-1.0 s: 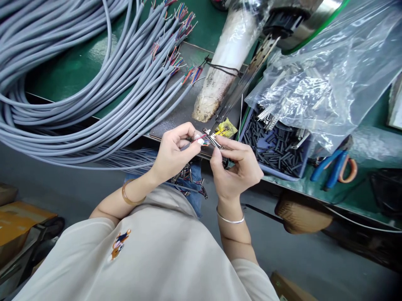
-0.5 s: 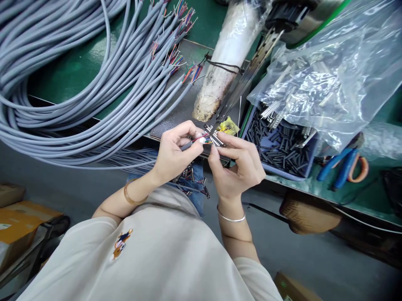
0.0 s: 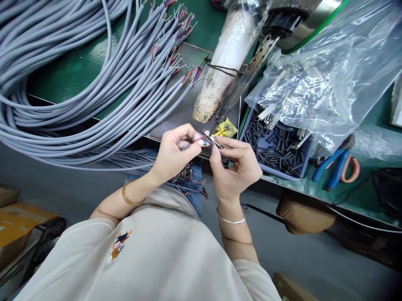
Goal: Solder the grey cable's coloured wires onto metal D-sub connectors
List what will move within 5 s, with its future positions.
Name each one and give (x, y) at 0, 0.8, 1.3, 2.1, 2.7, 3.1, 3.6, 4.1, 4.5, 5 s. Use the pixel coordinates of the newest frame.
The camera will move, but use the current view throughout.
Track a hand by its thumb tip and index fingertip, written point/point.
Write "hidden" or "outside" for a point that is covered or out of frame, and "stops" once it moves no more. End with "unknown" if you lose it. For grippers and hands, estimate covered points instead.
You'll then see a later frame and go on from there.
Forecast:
metal D-sub connector: (212, 139) (210, 140) (209, 138) (209, 136) (207, 151) (205, 151) (195, 156) (203, 143) (208, 137) (208, 135)
grey cable with coloured wires: (187, 146) (187, 148) (185, 146) (186, 145) (187, 156) (184, 159) (172, 163) (185, 151) (186, 147) (186, 145)
thin silver solder wire: (240, 114) (241, 112) (240, 114) (237, 116) (242, 120) (242, 119) (235, 120) (234, 122) (239, 116) (238, 116)
left hand: (203, 145)/(194, 147) (204, 146)/(195, 146) (204, 144)/(194, 145) (205, 142)/(195, 144) (194, 163)/(199, 153) (193, 164)/(190, 157) (172, 168)/(174, 165) (202, 151)/(192, 151) (204, 142)/(199, 146) (205, 143)/(198, 144)
right hand: (212, 147)/(216, 153) (210, 150)/(212, 155) (210, 147)/(214, 155) (207, 146)/(209, 150) (233, 154)/(233, 154) (224, 159)/(228, 158) (197, 168)/(199, 171) (209, 156)/(210, 157) (212, 151)/(214, 155) (211, 149)/(214, 153)

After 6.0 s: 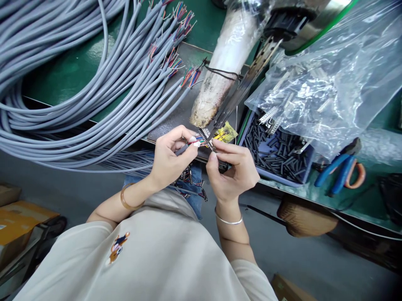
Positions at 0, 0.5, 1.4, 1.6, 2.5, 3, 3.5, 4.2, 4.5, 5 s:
metal D-sub connector: (207, 139) (206, 140) (206, 140) (206, 140) (208, 139) (208, 138) (207, 145) (208, 140) (207, 143) (202, 149)
grey cable with coloured wires: (183, 149) (182, 149) (182, 151) (183, 150) (183, 150) (183, 150) (184, 154) (183, 150) (183, 150) (183, 161)
thin silver solder wire: (237, 121) (238, 120) (236, 122) (237, 122) (238, 120) (233, 122) (246, 131) (239, 121) (241, 121) (232, 124)
left hand: (201, 145)/(195, 147) (202, 147)/(194, 148) (203, 147)/(196, 148) (202, 147)/(197, 148) (203, 145)/(196, 148) (203, 146)/(196, 148) (199, 154)/(193, 156) (201, 148)/(197, 152) (200, 148)/(195, 151) (200, 166)/(200, 146)
right hand: (209, 153)/(212, 157) (208, 154)/(210, 160) (209, 153)/(211, 158) (208, 153)/(209, 158) (208, 153)/(211, 159) (207, 151)/(208, 156) (250, 174)/(264, 169) (210, 153)/(211, 156) (206, 157)/(208, 163) (207, 156)/(209, 163)

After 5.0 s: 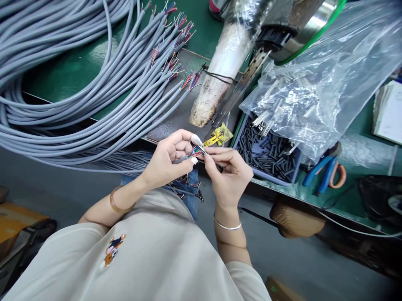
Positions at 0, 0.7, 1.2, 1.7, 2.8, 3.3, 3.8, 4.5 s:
metal D-sub connector: (200, 148) (200, 146) (202, 139) (203, 138) (200, 152) (191, 164) (191, 169) (198, 163)
grey cable with coloured wires: (182, 159) (181, 159) (182, 152) (181, 149) (179, 161) (169, 172) (173, 172) (183, 167)
thin silver solder wire: (228, 125) (230, 126) (230, 125) (226, 126) (232, 114) (232, 114) (232, 114) (243, 154)
left hand: (199, 163)/(199, 144) (198, 159)/(200, 156) (195, 148)/(195, 150) (196, 146)/(196, 148) (194, 161)/(192, 164) (185, 172)/(181, 173) (184, 173)/(181, 168) (196, 173)/(191, 164)

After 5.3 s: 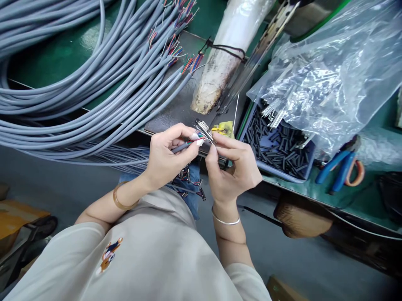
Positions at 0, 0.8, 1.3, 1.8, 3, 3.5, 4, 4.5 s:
metal D-sub connector: (205, 132) (205, 128) (202, 146) (206, 164) (204, 164) (203, 156) (214, 171) (208, 153)
grey cable with coloured wires: (182, 146) (181, 142) (178, 156) (181, 164) (177, 168) (180, 165) (182, 168) (188, 160)
thin silver solder wire: (236, 113) (233, 116) (239, 118) (229, 132) (228, 129) (235, 126) (227, 131) (249, 128)
left hand: (201, 142)/(197, 144) (203, 137)/(195, 140) (197, 154)/(193, 151) (198, 168)/(189, 160) (189, 171)/(186, 160) (191, 171)/(186, 158) (196, 176)/(192, 171) (202, 164)/(195, 163)
right hand: (209, 147)/(210, 152) (207, 145)/(208, 151) (222, 174)/(226, 183) (201, 171)/(208, 179) (207, 164)/(212, 167) (212, 164)/(220, 169) (209, 174)/(215, 179) (252, 161)/(247, 159)

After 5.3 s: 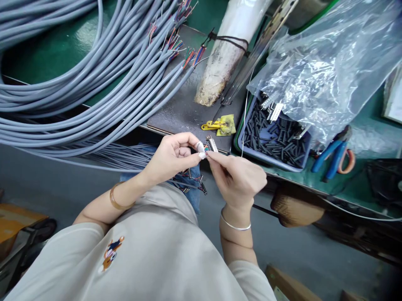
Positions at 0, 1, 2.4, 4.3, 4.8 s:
metal D-sub connector: (212, 146) (210, 127) (209, 125) (200, 162) (233, 166)
grey cable with coloured wires: (195, 154) (192, 135) (189, 135) (182, 165) (205, 159)
thin silver solder wire: (244, 124) (239, 105) (235, 110) hidden hidden
left hand: (216, 162)/(201, 153) (214, 137)/(199, 137) (206, 132)/(201, 132) (191, 169)/(195, 167) (221, 166)/(218, 167)
right hand: (209, 158)/(208, 153) (214, 143)/(216, 147) (214, 139)/(217, 141) (273, 139)/(279, 142) (280, 129)/(292, 131)

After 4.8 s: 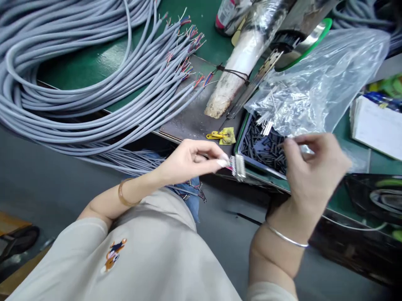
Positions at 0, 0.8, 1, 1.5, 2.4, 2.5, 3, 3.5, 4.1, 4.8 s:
metal D-sub connector: (239, 167) (219, 163) (219, 169) (219, 186) (215, 143) (216, 143) (216, 136) (217, 129) stops
grey cable with coloured wires: (215, 161) (198, 163) (197, 168) (198, 177) (199, 151) (199, 151) (196, 148) (197, 140) stops
left hand: (229, 167)/(226, 168) (211, 167)/(210, 162) (207, 173)/(206, 160) (210, 181)/(206, 164) (214, 154)/(204, 154) (215, 153)/(204, 153) (211, 143)/(207, 148) (209, 135)/(208, 140) (214, 133)/(211, 139) (214, 133)/(210, 138)
right hand: (273, 142)/(283, 144) (222, 157)/(222, 164) (217, 159)/(221, 167) (205, 166)/(210, 176) (264, 161)/(268, 147) (265, 159)/(275, 148) (220, 150)/(221, 150) (223, 147)/(224, 151) (223, 140)/(221, 138) (220, 139)/(221, 138)

